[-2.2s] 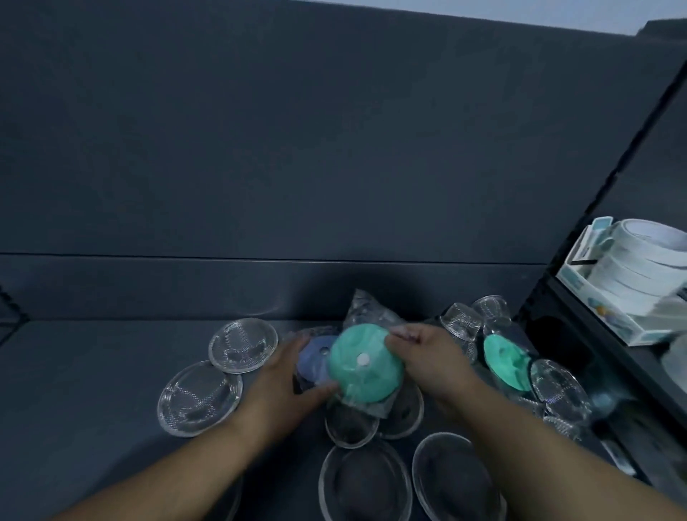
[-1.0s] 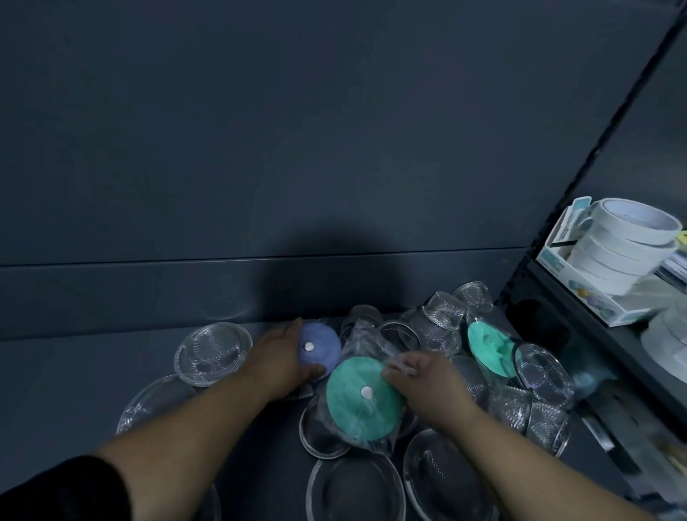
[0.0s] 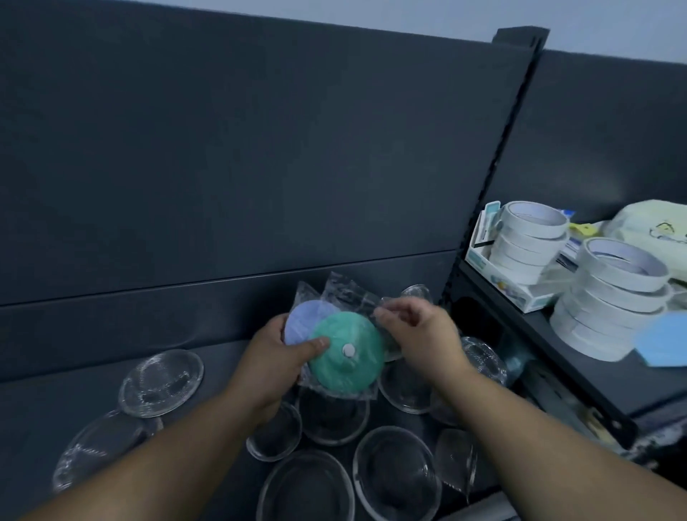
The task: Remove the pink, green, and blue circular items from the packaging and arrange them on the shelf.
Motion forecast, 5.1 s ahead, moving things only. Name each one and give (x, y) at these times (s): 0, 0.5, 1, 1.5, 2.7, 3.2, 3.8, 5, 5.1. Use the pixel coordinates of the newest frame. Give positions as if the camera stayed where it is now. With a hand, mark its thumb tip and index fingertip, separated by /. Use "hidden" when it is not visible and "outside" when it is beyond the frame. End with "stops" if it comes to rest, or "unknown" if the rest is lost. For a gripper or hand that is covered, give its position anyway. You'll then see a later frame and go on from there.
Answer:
green disc in clear bag: (347, 351) (350, 336) (340, 333) (304, 321) hidden hidden hidden hidden hidden
blue disc in clear bag: (310, 325) (314, 317) (304, 315) (260, 311) hidden hidden hidden hidden hidden
green disc in clear bag: (422, 341) (416, 337) (401, 328) (386, 313) hidden hidden outside outside outside
left hand: (327, 341)/(316, 318) (331, 329)/(319, 311) (322, 328)/(308, 309) (282, 321)/(258, 306) unknown
right hand: (380, 311)/(386, 311) (390, 352)/(416, 326) (399, 339)/(411, 337) (390, 296)/(393, 304) unknown

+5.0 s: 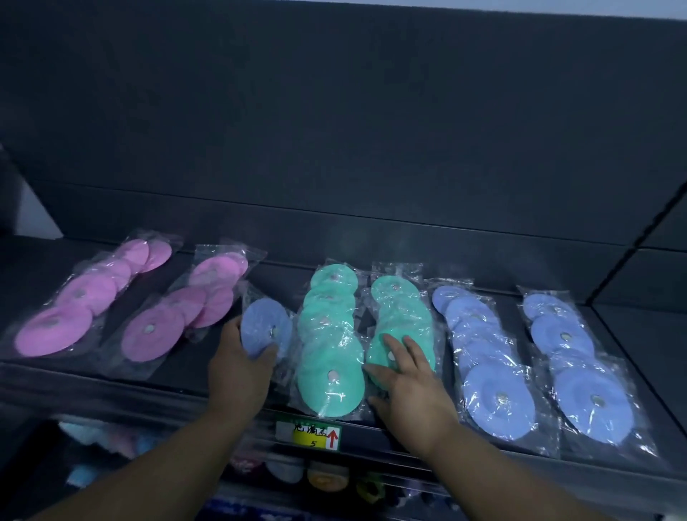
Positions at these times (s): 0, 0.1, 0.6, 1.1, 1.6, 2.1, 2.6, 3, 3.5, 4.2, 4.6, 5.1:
blue disc in clear bag: (266, 329) (263, 333) (333, 349) (454, 396) (593, 419) (622, 418) (618, 414) (628, 402) (621, 391) (649, 393) (642, 406) (660, 419)
blue disc in clear bag: (593, 404) (593, 404) (593, 404) (593, 404) (593, 404) (593, 404) (593, 404) (579, 401) (573, 379) (569, 364) (583, 388) (599, 394)
row of bagged blue discs: (557, 327) (557, 327) (557, 327) (557, 327) (557, 327) (557, 327) (557, 327) (557, 327) (557, 327) (557, 327) (557, 327) (556, 343)
left hand: (276, 345)/(253, 321) (275, 349)/(249, 325) (350, 371)/(325, 333) (335, 400)/(360, 380) (450, 386)/(469, 370) (558, 403)/(515, 353) (626, 408)/(577, 364) (600, 405)/(584, 370) (595, 379)/(568, 343) (563, 345)/(560, 324) (580, 372)/(583, 348) (567, 358)/(536, 316)
right hand: (370, 389)/(362, 357) (374, 386)/(364, 354) (373, 356)/(372, 347) (486, 393)/(489, 394) (638, 412)/(626, 411) (639, 387)/(611, 364) (638, 390)/(628, 376) (669, 380)/(656, 373) (625, 410)/(645, 350) (673, 375)/(661, 372) (662, 383)/(644, 382) (683, 396)/(662, 400)

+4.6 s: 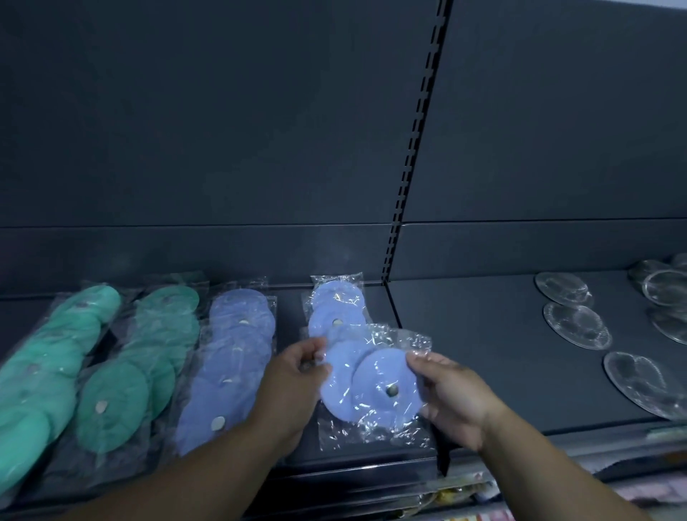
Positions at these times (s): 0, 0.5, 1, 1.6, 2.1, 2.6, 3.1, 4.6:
blue disc in clear bag: (388, 389) (417, 392) (429, 380) (401, 382) (359, 404) (357, 398) (360, 415) (368, 410)
blue disc in clear bag: (347, 379) (381, 375) (389, 371) (363, 376) (350, 362) (350, 360) (354, 371) hidden
row of bagged blue discs: (338, 312) (342, 333) (343, 330) (340, 319) (344, 313) stops
left hand: (329, 368)/(330, 341) (333, 351)/(313, 310) (326, 339)/(320, 342) (331, 358)/(335, 347) (358, 356)/(320, 323) (351, 375)/(317, 319) (353, 378)/(317, 329) (227, 336)/(221, 310)
right hand: (403, 361)/(394, 362) (432, 367)/(422, 373) (439, 356)/(427, 358) (407, 357)/(398, 359) (364, 367)/(375, 360) (361, 367)/(370, 344) (361, 383)/(382, 332) (316, 332)/(310, 305)

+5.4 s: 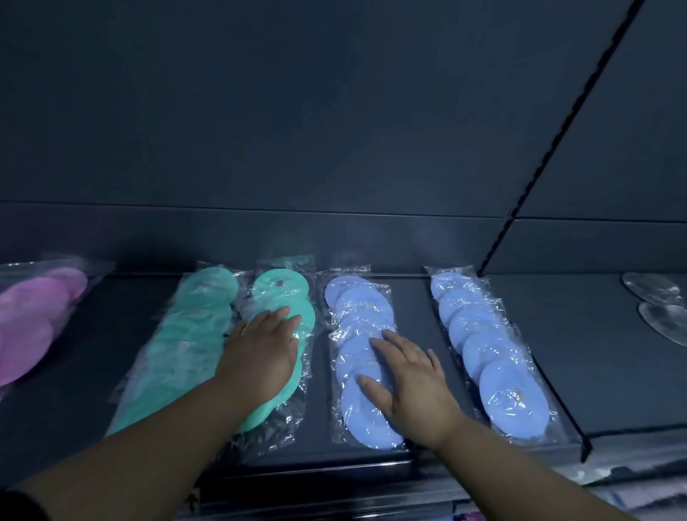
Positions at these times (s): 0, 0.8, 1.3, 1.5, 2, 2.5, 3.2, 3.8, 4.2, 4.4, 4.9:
green disc in clear bag: (268, 395) (218, 385) stops
blue disc in clear bag: (371, 411) (370, 403) (377, 384) (377, 349) (377, 410) (376, 407) (390, 396) (392, 405) stops
row of bagged blue discs: (361, 324) (380, 308) (380, 308) (380, 308) (380, 308) (383, 312) (391, 305) (402, 299) (395, 305) (392, 306) (385, 312)
row of bagged green discs: (280, 312) (264, 317) stops
left hand: (293, 334)/(297, 308) (331, 352)/(322, 340) (366, 348)/(363, 346) (353, 338)/(351, 344) (363, 386)/(356, 357) (363, 343)/(342, 318) (375, 301)/(354, 294) (367, 296)/(368, 284) (371, 300)/(371, 281) (375, 300)/(365, 274) (373, 294)/(360, 272)
right hand: (364, 379)/(369, 336) (404, 359)/(404, 341) (407, 331)/(406, 316) (407, 338)/(408, 332) (375, 394)/(395, 364) (375, 374)/(394, 328) (398, 315)/(411, 297) (405, 327)/(417, 294) (395, 319)/(403, 291) (389, 316)/(401, 289) (388, 287)/(396, 269)

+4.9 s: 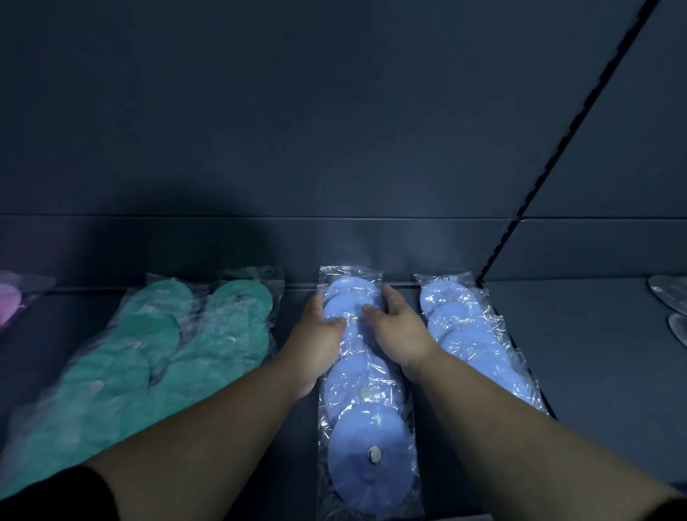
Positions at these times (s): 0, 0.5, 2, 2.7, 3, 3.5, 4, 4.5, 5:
green disc in clear bag: (59, 457) (59, 457) (59, 457) (59, 457) (59, 457) (59, 457) (59, 516) outside outside
green disc in clear bag: (161, 408) (161, 408) (161, 408) (161, 408) (161, 408) (170, 418) (180, 429) (212, 438) (215, 453)
blue disc in clear bag: (371, 457) (371, 457) (361, 445) (377, 458) stops
row of bagged green discs: (227, 331) (227, 331) (227, 331) (227, 331) (227, 331) (235, 338) (181, 345) (136, 361) (73, 369)
row of bagged green discs: (127, 349) (127, 349) (127, 349) (127, 349) (127, 349) (127, 349) (149, 339) (142, 349) (116, 353)
left hand: (346, 315)/(333, 286) (326, 358)/(319, 329) (349, 417)/(315, 359) (409, 402)/(372, 327) (422, 435)/(381, 350) (253, 371)/(233, 323) (110, 387)/(145, 345) (117, 417)/(147, 358) (186, 428)/(183, 362)
right hand: (366, 304)/(377, 280) (396, 360)/(397, 335) (381, 411)/(400, 362) (433, 385)/(446, 333) (451, 387)/(450, 341) (320, 389)/(319, 360) (141, 409)/(184, 360) (167, 423)/(212, 356) (218, 427)/(271, 382)

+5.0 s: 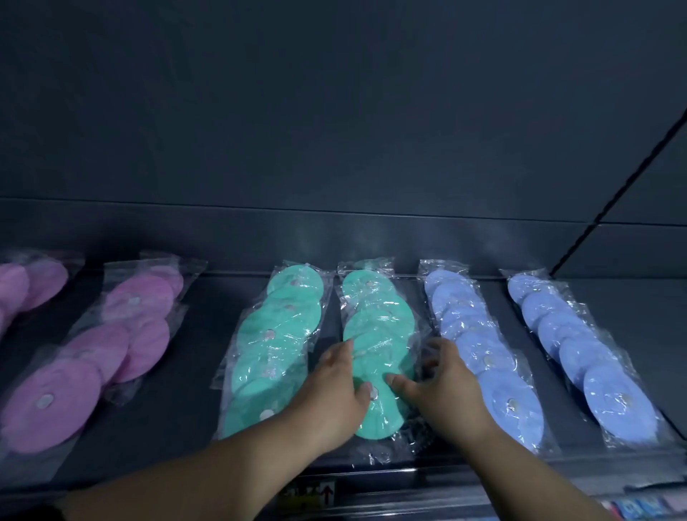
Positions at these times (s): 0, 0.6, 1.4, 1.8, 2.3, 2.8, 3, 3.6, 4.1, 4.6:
green disc in clear bag: (376, 402) (382, 329) (395, 419) (394, 417) (406, 392) (395, 387) (392, 396) (393, 417) stops
row of bagged green discs: (376, 317) (376, 317) (398, 324) (399, 315) (396, 304) (395, 291) (393, 291) (396, 305) (391, 307) (397, 314)
left hand: (372, 374)/(351, 327) (363, 335)/(360, 341) (382, 370)/(368, 347) (376, 344)/(355, 322) (379, 333)/(380, 318) (388, 302)/(362, 284) (390, 313)/(365, 288) (379, 313)/(359, 283) (385, 331)/(371, 294) (379, 326)/(368, 295)
right hand: (387, 378)/(423, 345) (419, 330)/(432, 336) (385, 391)/(420, 344) (387, 365)/(413, 326) (374, 330)/(395, 305) (380, 305)/(400, 288) (377, 306)/(390, 292) (393, 313)/(397, 305) (386, 323)/(387, 298) (397, 313)/(392, 301)

